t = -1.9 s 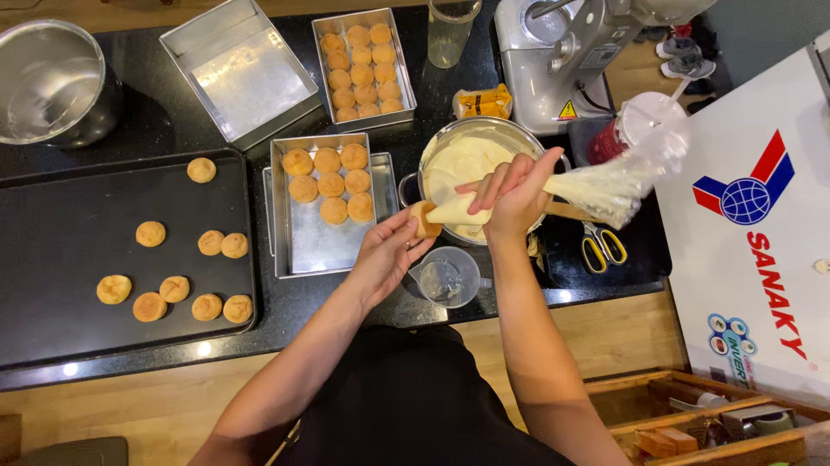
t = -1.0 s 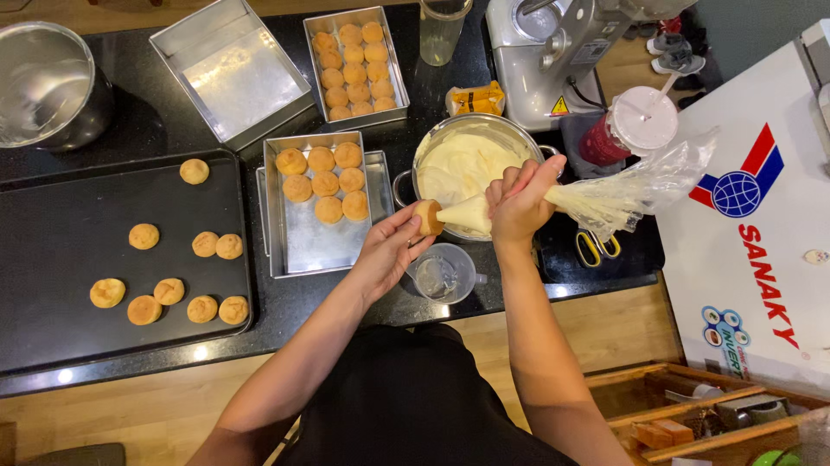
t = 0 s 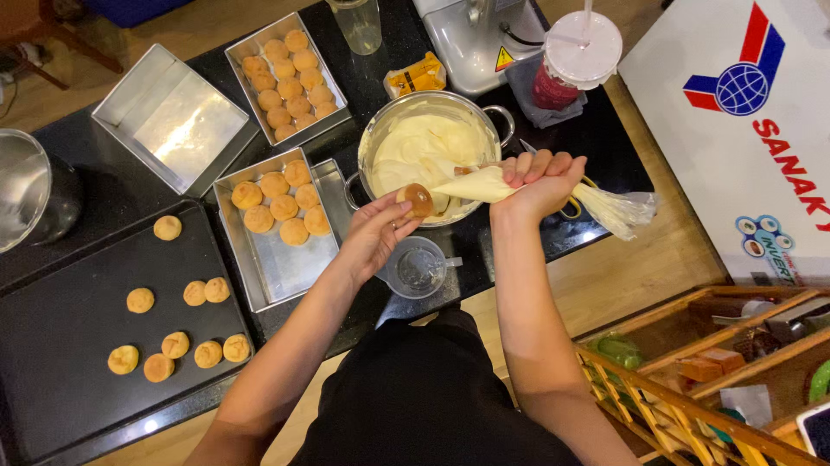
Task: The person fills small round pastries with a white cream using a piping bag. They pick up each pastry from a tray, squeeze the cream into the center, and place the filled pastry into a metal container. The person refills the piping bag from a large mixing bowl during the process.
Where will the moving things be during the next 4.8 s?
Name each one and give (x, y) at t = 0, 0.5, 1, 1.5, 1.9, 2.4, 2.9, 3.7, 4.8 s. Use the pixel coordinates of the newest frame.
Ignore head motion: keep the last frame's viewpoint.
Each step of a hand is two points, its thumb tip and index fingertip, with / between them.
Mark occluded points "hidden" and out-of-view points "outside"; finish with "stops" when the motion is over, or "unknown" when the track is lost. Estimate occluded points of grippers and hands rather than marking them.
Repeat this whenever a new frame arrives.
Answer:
clear plastic piping bag: (545, 190) (552, 195) (536, 184) (526, 165) (350, 109) (403, 123) (442, 148) hidden (485, 189)
small round golden pastry: (415, 201) (294, 224) (266, 244) (250, 248) stops
small round golden pastry: (123, 360) (123, 360) (123, 360) (123, 360) (123, 360) (123, 360) (123, 360) (119, 359) (296, 210)
left hand: (405, 205)/(414, 190) (304, 234)/(295, 212) (268, 265)/(253, 236) (270, 253)/(245, 227) (377, 116)/(371, 97) (409, 99)/(453, 119) (264, 196)/(239, 173) (127, 356)/(111, 362) (289, 220)/(289, 200)
right hand: (589, 157)/(551, 176) (599, 166)/(567, 182) (573, 150)/(542, 172) (550, 115)/(525, 148) (361, 162)/(361, 146) (411, 140)/(397, 126) (456, 127)/(451, 132) unknown

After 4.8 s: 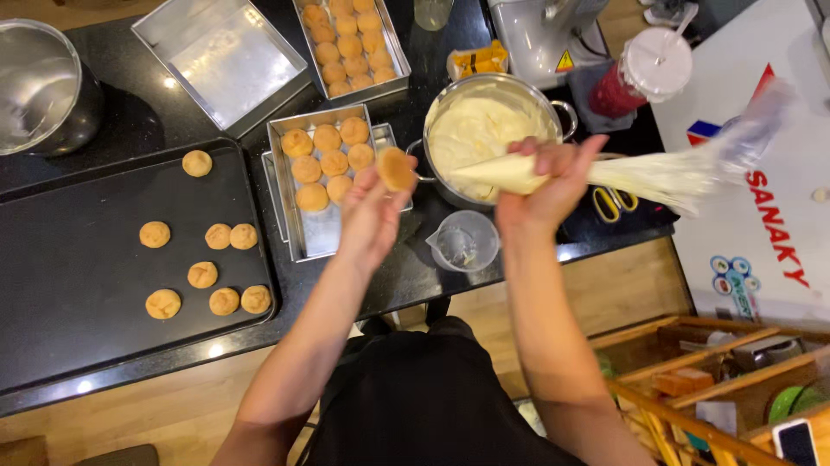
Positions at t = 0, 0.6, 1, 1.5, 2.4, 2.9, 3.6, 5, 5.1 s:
clear plastic piping bag: (610, 172) (603, 147) (589, 138) (587, 137) (589, 140) (599, 151) (600, 156) (624, 213) (627, 220)
small round golden pastry: (396, 168) (432, 178) (436, 181) (441, 180) (446, 182) (447, 182) (446, 183) (394, 190) (356, 198)
left hand: (383, 178)/(384, 159) (418, 181)/(430, 157) (430, 183)/(442, 161) (436, 181)/(450, 162) (443, 180)/(453, 164) (456, 190)/(454, 168) (465, 196)/(454, 165) (406, 196)/(403, 177) (376, 206)/(367, 183)
right hand: (612, 145)/(561, 179) (569, 115)/(534, 166) (555, 111)/(531, 162) (548, 111)/(530, 158) (550, 116)/(535, 150) (574, 123)/(544, 159) (570, 129)/(545, 167) (605, 182)/(575, 198) (616, 188)/(583, 202)

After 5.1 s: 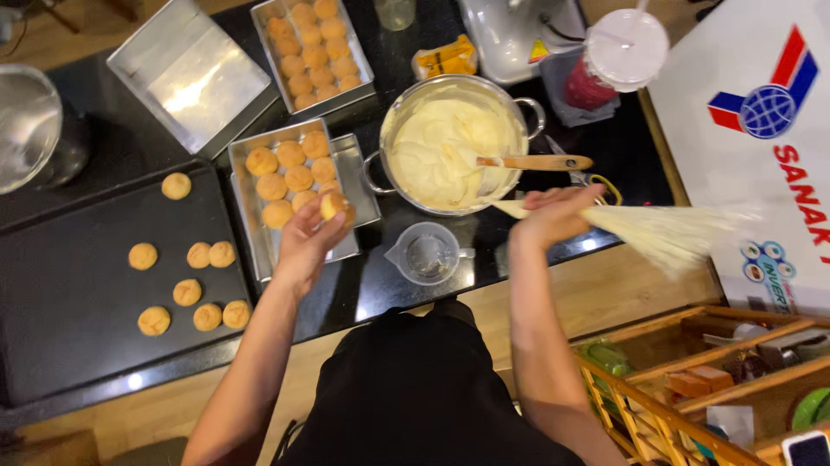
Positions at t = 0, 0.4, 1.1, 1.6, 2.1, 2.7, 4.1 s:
clear plastic piping bag: (616, 220) (592, 202) (454, 211) (421, 236) (426, 273) (467, 271) (439, 257)
small round golden pastry: (336, 207) (350, 227) (338, 226) (346, 221) stops
left hand: (344, 219)/(338, 195) (349, 244)/(336, 218) (327, 240)/(318, 215) (395, 265)/(386, 233) (413, 278)/(412, 252) (390, 267)/(396, 259) (380, 245)/(390, 248)
right hand: (602, 185)/(566, 202) (581, 165)/(548, 200) (406, 240)/(406, 242) (418, 278)/(418, 232) (434, 267)/(441, 236) (514, 260)/(521, 239) (497, 231)/(486, 234)

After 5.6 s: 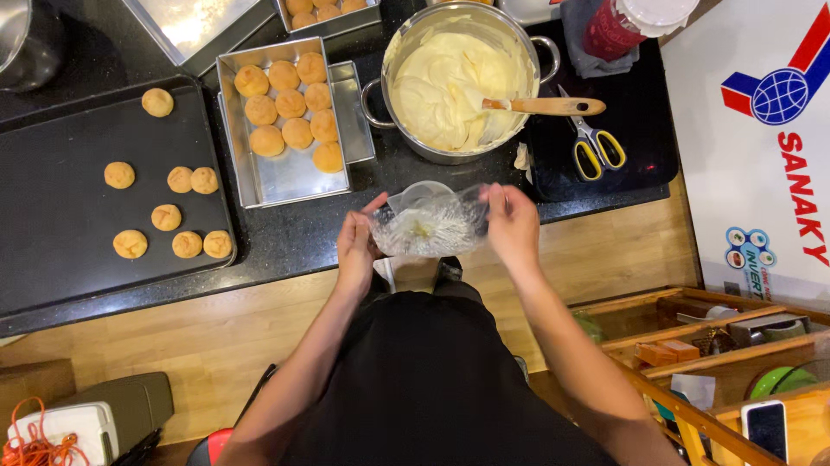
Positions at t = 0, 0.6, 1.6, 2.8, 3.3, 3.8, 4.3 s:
clear plastic piping bag: (425, 227) (427, 224) (444, 212) (442, 190) (420, 197) (438, 210) (415, 201)
wooden-handled spatula: (532, 106) (532, 106) (500, 90) (500, 125) (539, 110) (453, 178) (478, 180)
clear plastic measuring cup: (425, 211) (425, 211) (434, 212) (427, 185) (411, 200) (425, 213) (403, 203)
left hand: (361, 213)/(371, 226) (372, 217)/(377, 218) (461, 230)/(432, 193) (454, 223)/(417, 155) (436, 226)/(404, 183) (456, 238)/(427, 190) (435, 235)/(408, 201)
right hand: (492, 186)/(482, 195) (487, 205)/(477, 209) (512, 82)/(550, 77) (518, 127)/(533, 135) (579, 114)/(593, 118) (487, 163)/(503, 158) (562, 167)/(543, 149)

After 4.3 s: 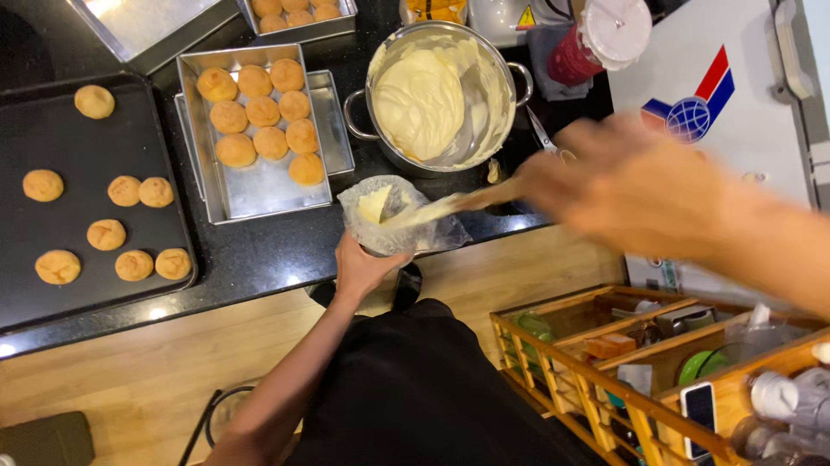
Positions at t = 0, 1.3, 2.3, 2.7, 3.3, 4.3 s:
clear plastic piping bag: (389, 215) (420, 203) (389, 198) (431, 212) (442, 203) (395, 202)
wooden-handled spatula: (477, 199) (467, 133) (459, 178) (523, 58) (508, 53) (470, 119)
clear plastic measuring cup: (384, 219) (414, 200) (384, 201) (425, 210) (435, 195) (389, 202)
left hand: (411, 249)/(380, 215) (427, 229)/(403, 168) (412, 234)/(377, 200) (438, 232)/(418, 187) (445, 223)/(430, 170) (407, 235)/(376, 180)
right hand: (567, 191)/(549, 174) (497, 144)/(510, 158) (513, 175)/(512, 163) (564, 74)/(573, 63) (541, 74)/(558, 74) (496, 143)/(500, 161)

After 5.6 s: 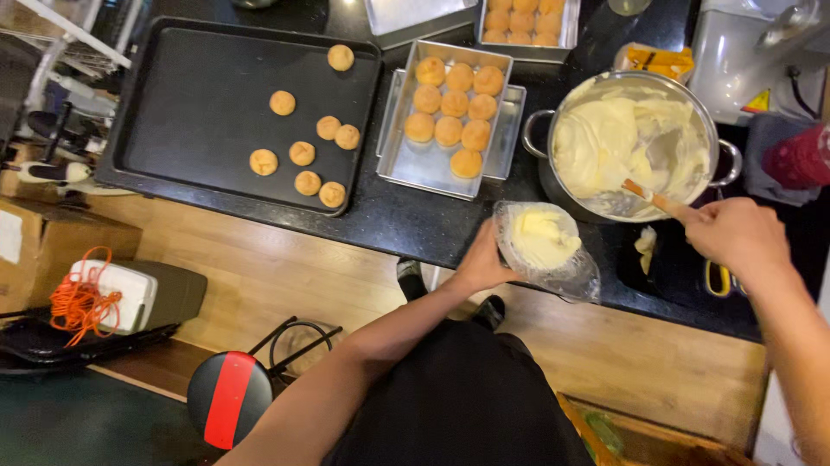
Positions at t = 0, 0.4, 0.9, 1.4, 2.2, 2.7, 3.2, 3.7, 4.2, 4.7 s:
clear plastic piping bag: (545, 243) (529, 244) (533, 239) (580, 178) (635, 88) (730, 91) (659, 130) (732, 113) (741, 126) (730, 158)
wooden-handled spatula: (655, 199) (679, 210) stops
left hand: (526, 271)/(510, 216) (473, 238)/(487, 230) (485, 208)/(491, 218) (479, 115)/(464, 117) (782, 99)/(761, 38) (815, 151)/outside (797, 96)/(797, 64) (694, 134)/(731, 68) (682, 155)/(708, 108) (321, 95)/(312, 87)
right hand: (684, 217)/(703, 224) (717, 267)/(637, 282) (606, 267)/(603, 267) (791, 185)/(825, 199) (648, 67)/(644, 43) (676, 60)/(661, 57) (688, 54)/(661, 73) (787, 84)/(740, 60) (825, 83)/(746, 90) (809, 147)/(791, 137)

